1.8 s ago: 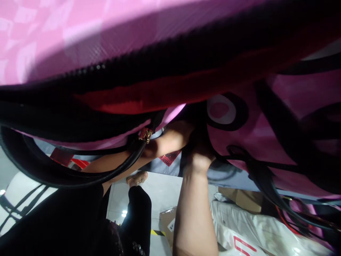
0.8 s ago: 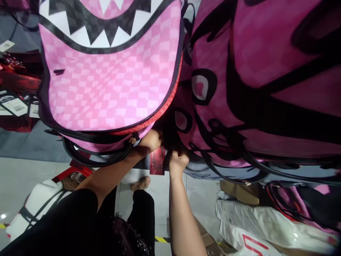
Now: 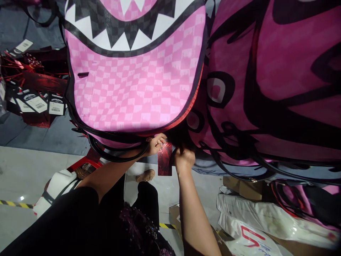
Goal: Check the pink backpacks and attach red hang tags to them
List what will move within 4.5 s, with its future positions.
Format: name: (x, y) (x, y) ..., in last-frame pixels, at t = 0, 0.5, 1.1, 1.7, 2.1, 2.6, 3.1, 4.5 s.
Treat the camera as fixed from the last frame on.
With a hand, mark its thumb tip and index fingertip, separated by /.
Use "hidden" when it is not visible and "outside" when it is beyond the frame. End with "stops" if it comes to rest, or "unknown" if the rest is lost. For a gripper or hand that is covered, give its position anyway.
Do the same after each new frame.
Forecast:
red hang tag: (165, 160) (166, 158) (173, 164) (166, 156) (179, 158) (182, 165) hidden hidden
left hand: (159, 145)/(166, 140) (161, 141)/(166, 139) (169, 150)/(176, 149) (171, 147)/(174, 150) (181, 145)/(182, 148) (184, 160)/(192, 148) (179, 153)/(189, 149) (200, 153)/(197, 154)
right hand: (180, 147)/(179, 143) (181, 149)/(179, 149) (190, 163)/(188, 164) (198, 153)/(198, 148) (207, 157)/(205, 154) (228, 162)/(226, 163) (230, 162)/(234, 166) (211, 163)/(209, 163)

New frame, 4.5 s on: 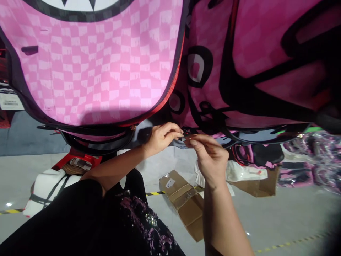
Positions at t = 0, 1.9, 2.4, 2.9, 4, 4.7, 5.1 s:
right hand: (191, 141)/(189, 141) (185, 142)/(180, 140) unknown

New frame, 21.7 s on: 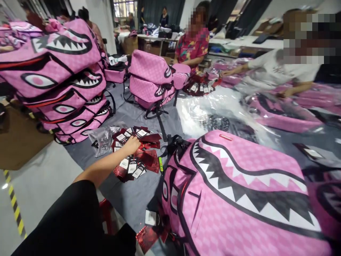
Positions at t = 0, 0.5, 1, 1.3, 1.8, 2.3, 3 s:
left hand: (138, 145)/(138, 148) (130, 147)/(130, 149) outside outside outside outside outside

